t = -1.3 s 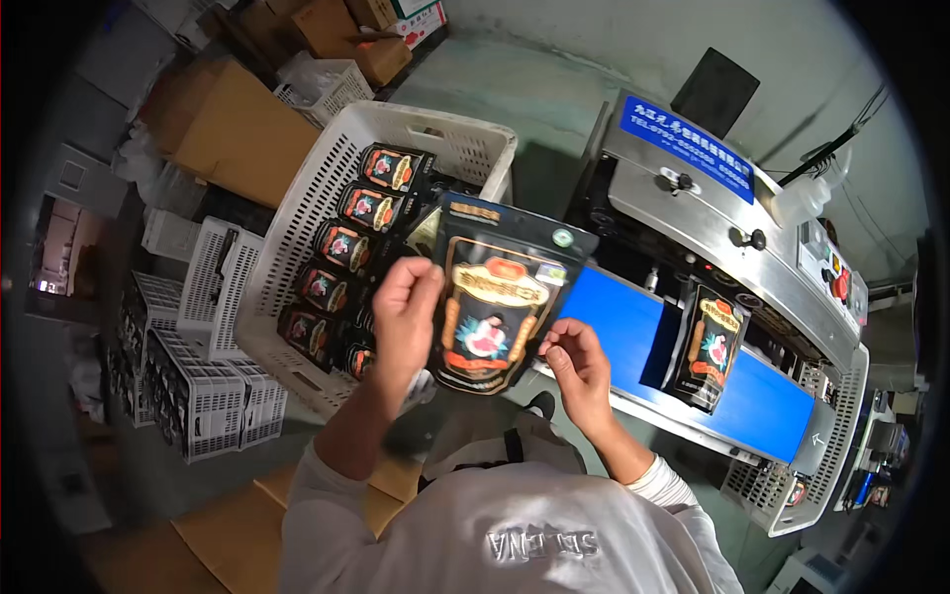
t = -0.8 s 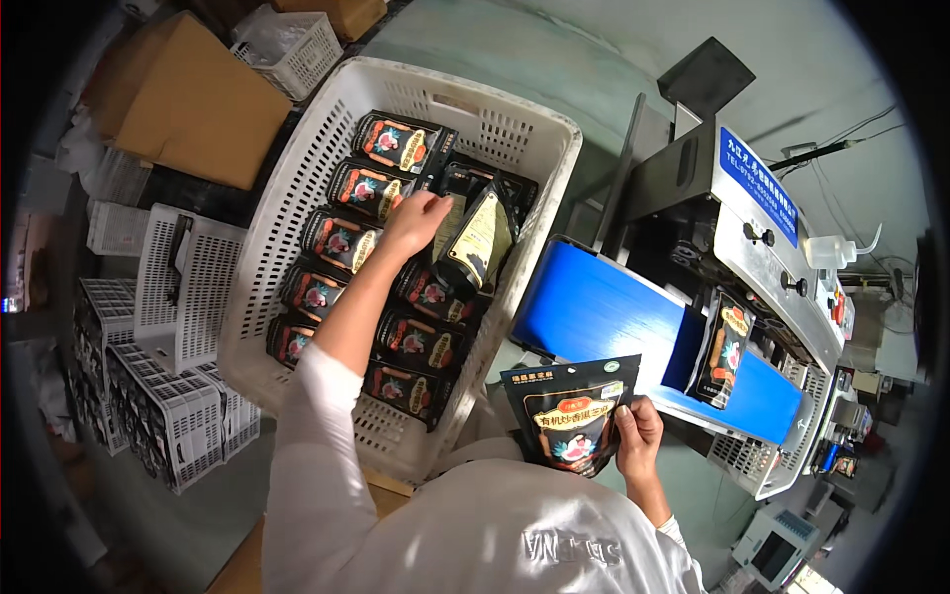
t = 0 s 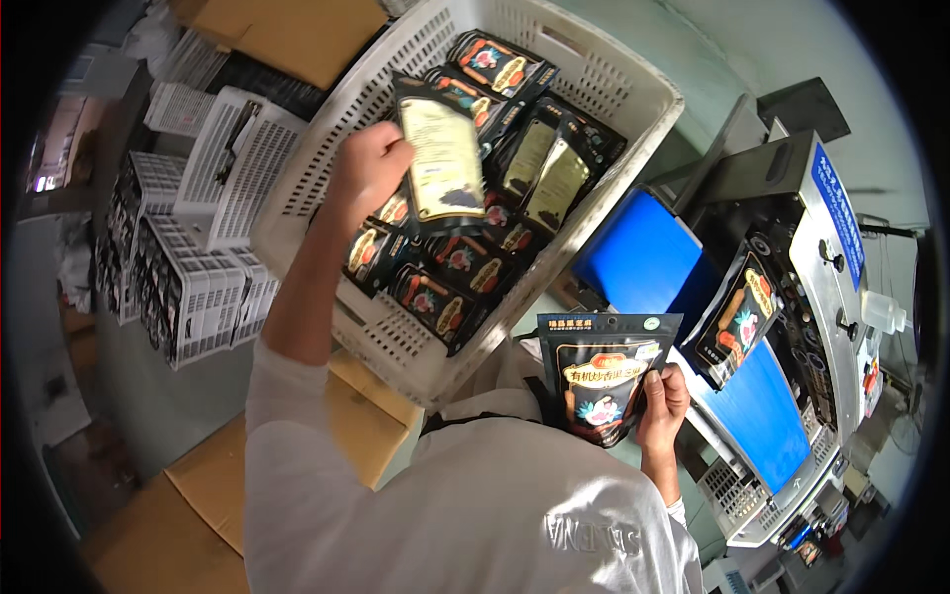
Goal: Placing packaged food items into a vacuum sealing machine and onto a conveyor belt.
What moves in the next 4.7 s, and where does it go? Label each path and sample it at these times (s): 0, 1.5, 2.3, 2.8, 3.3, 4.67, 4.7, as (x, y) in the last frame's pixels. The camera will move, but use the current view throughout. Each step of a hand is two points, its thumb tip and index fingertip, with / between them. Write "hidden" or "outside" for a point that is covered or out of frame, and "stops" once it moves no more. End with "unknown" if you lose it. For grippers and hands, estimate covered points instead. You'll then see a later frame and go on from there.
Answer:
black sesame pouch: (606, 374) (583, 385) (587, 380) (581, 384) (583, 382) (579, 376) (578, 375)
black sesame pouch: (441, 157) (442, 323) stops
black sesame pouch: (738, 315) (653, 210) (440, 236) (477, 271) stops
black sesame pouch: (531, 154) (531, 154) (531, 154) (531, 154) (540, 146) (457, 175) (457, 175)
left hand: (409, 146)/(400, 154) (631, 161)/(613, 176) (403, 241)/(409, 256) (487, 271)/(483, 243) (553, 168)/(534, 167) (459, 203)/(444, 192) (459, 202)/(445, 194)
right hand: (651, 373)/(649, 382) (634, 388)/(632, 398) (641, 372)/(638, 380) (635, 380)/(631, 388) (633, 385)/(629, 391) (634, 372)/(628, 379) (632, 371)/(626, 378)

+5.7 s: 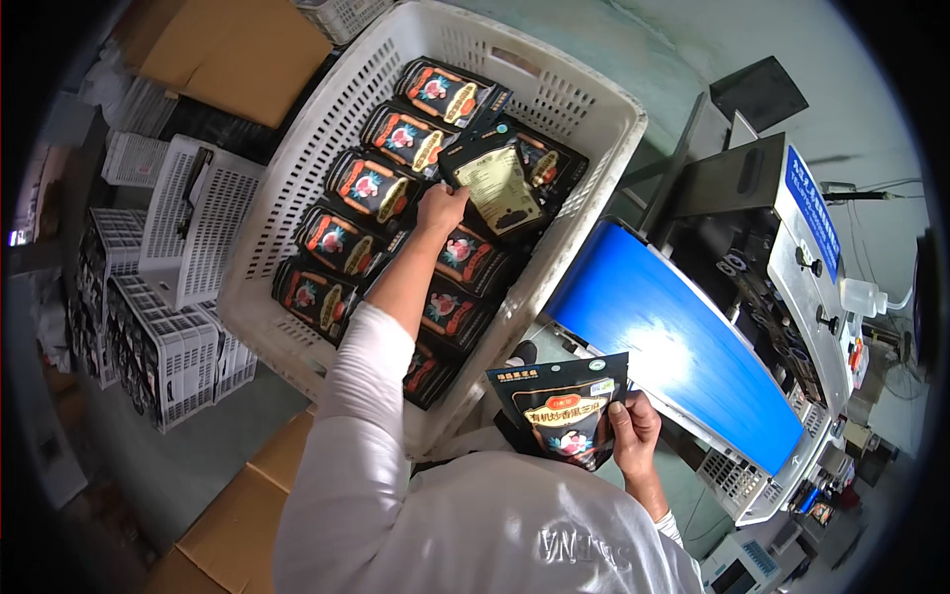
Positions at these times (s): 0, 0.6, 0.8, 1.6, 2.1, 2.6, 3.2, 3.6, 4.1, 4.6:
black sesame pouch: (564, 411) (569, 414) (566, 415) (556, 403) (572, 332) (457, 413) (478, 430) (416, 245) (513, 140) (520, 161)
black sesame pouch: (496, 181) (485, 195) (467, 198) (480, 205) stops
left hand: (466, 188)/(454, 198) (476, 177)/(477, 186) (524, 198)/(518, 191) (517, 243)/(512, 202) (437, 261)/(474, 257) (499, 310)/(515, 347) (524, 350)/(547, 386) (372, 191)/(398, 196) (476, 162)/(481, 164) (421, 296)/(402, 257)
right hand: (615, 405)/(611, 411) (616, 406)/(613, 411) (614, 407)/(610, 414) (609, 395)/(605, 398) (611, 349)/(611, 355) (485, 464)/(472, 458) (489, 470)/(484, 470) (504, 455)/(501, 441) (539, 418)/(540, 410) (524, 416)/(521, 410)

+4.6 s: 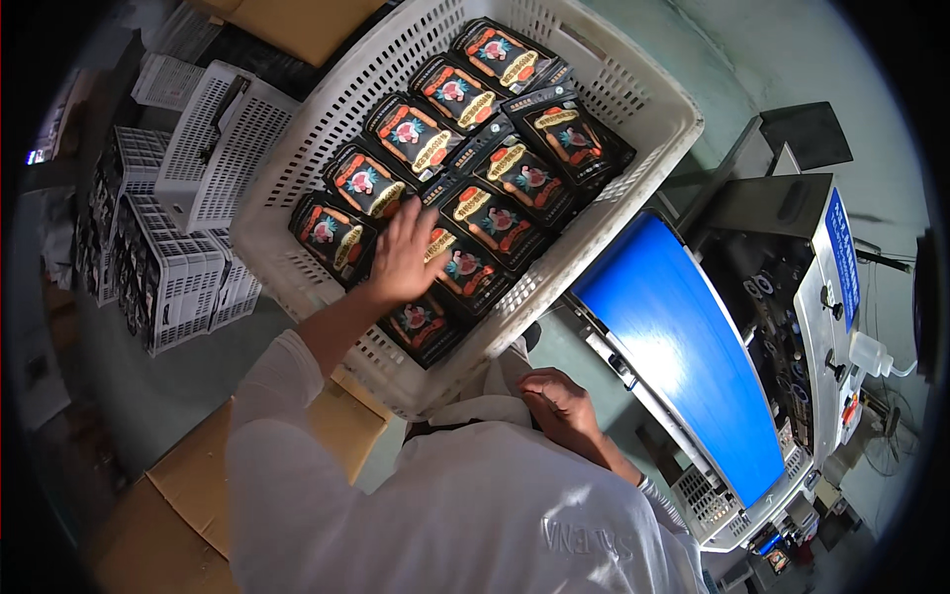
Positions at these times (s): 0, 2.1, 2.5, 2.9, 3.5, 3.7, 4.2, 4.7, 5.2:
black sesame pouch: hidden hidden hidden (722, 509) (722, 509) (722, 509) (720, 507) (773, 513) (775, 492)
left hand: (444, 253)/(433, 210) (586, 157)/(594, 122) (635, 193)/(636, 167) (679, 494)/(681, 489) (749, 506)/(747, 504) (759, 502)/(758, 500) (759, 501)/(760, 497) (781, 510)/(783, 504) (799, 467)/(792, 470)
right hand: (528, 395)/(527, 388) (509, 397)/(510, 389) (558, 451)/(556, 446) (601, 504)/(598, 497) (697, 530)/(698, 527) (719, 524)/(719, 521) (721, 491)/(722, 484) (783, 523)/(784, 519) (794, 489)/(791, 483)

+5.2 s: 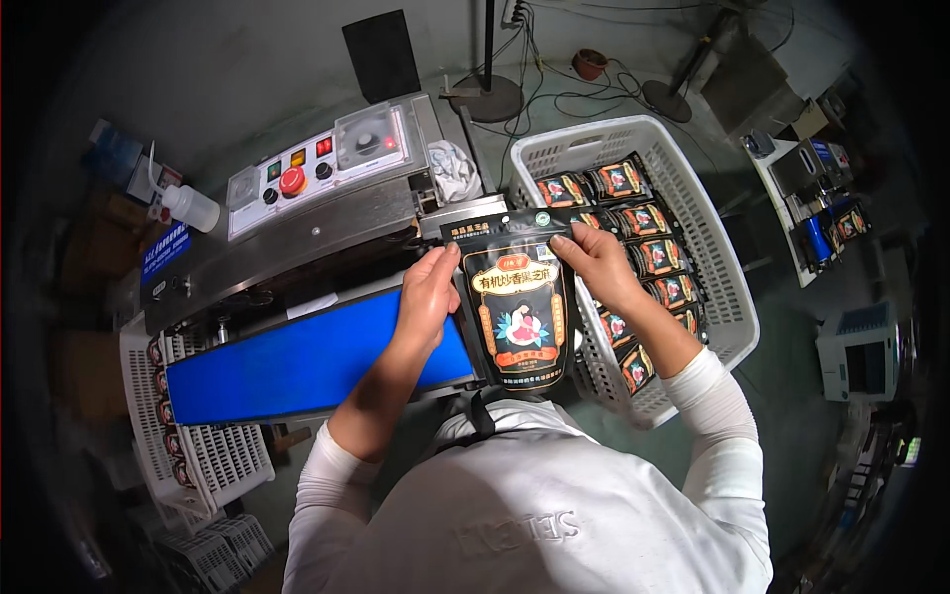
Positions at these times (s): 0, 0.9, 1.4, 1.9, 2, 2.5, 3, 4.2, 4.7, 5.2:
black sesame pouch: (515, 301) (477, 282) (459, 284) (425, 296) (404, 307) (247, 331) stops
black sesame pouch: (561, 190) (561, 190) (561, 190) (561, 190) (561, 190) (554, 197) (619, 165) (472, 287) (435, 296) (374, 322)
left hand: (454, 247)/(469, 261) (424, 240)/(428, 255) (405, 247)/(407, 263) (360, 262)/(356, 278) (340, 268)/(341, 285) (316, 324)/(327, 326) (436, 245)/(448, 244) (420, 250)/(418, 267) (387, 259)/(385, 276) (324, 277)/(327, 293)
right hand: (556, 241)/(549, 245) (504, 237)/(527, 246) (481, 242)/(502, 247) (447, 255)/(462, 256) (471, 247)/(481, 251) (586, 204)/(583, 214) (653, 161)/(655, 172) (505, 226)/(521, 241) (467, 236)/(479, 249) (529, 224)/(526, 231)

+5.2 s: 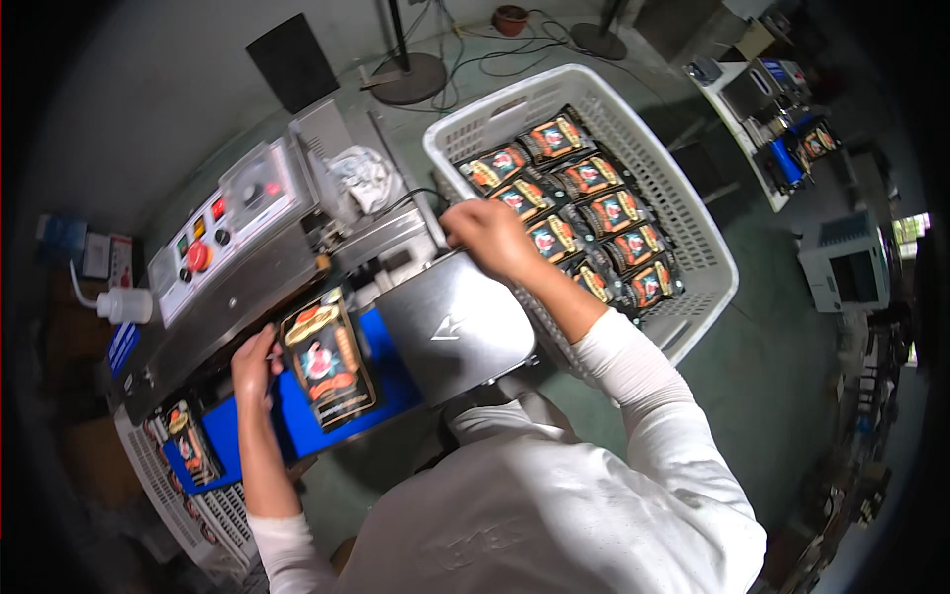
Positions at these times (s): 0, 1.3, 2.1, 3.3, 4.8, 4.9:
black sesame pouch: (325, 361) (198, 430) stops
black sesame pouch: (522, 199) (448, 309) (387, 319) (206, 436) stops
black sesame pouch: (552, 238) (552, 238) (552, 238) (548, 242) (432, 294) (427, 296)
left hand: (267, 326)/(275, 340) (388, 269)/(399, 286) (347, 280)/(348, 304) (249, 349)/(264, 350) (354, 280)/(362, 293) (351, 282)/(358, 295)
right hand: (459, 220)/(459, 227) (488, 233)/(499, 248) (425, 245)/(446, 248) (585, 241)/(582, 252) (435, 243)/(458, 249) (430, 244)/(451, 251)

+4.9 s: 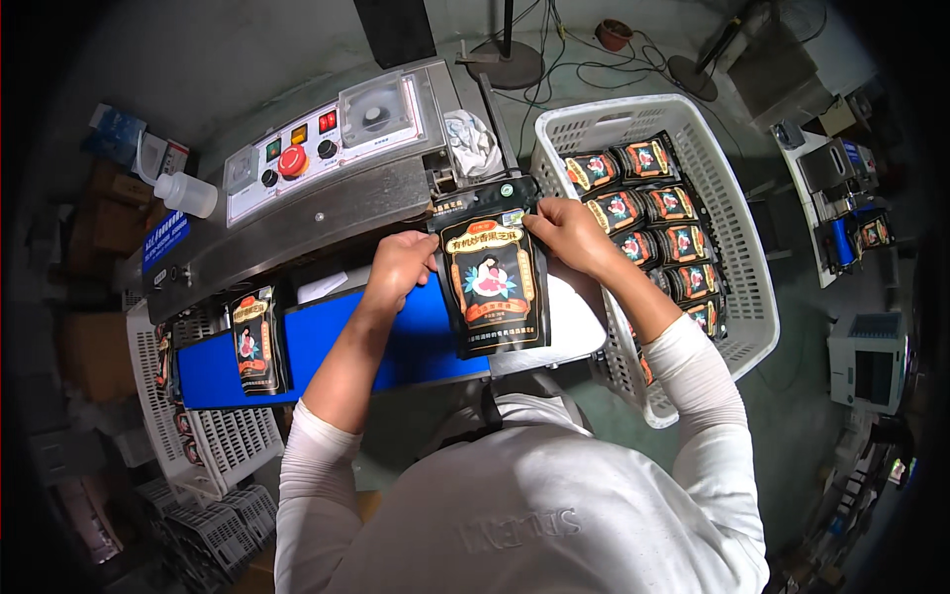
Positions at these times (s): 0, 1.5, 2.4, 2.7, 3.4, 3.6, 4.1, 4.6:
black sesame pouch: (491, 273) (242, 353) stops
black sesame pouch: hidden (632, 309) (549, 275) (511, 272) (468, 276) (451, 284) (386, 301) (331, 319)
left hand: (435, 236)/(439, 250) (295, 267)/(303, 275) (492, 237)/(496, 255) (457, 241)/(459, 260) (419, 249)/(420, 267) (401, 254)/(402, 272) (333, 266)/(340, 282) (335, 254)/(347, 260)
right hand: (529, 219)/(544, 231) (658, 319)/(655, 328) (594, 225)/(595, 241) (548, 222)/(560, 241) (503, 228)/(520, 247) (485, 232)/(503, 248) (636, 230)/(630, 238) (659, 338)/(652, 353)

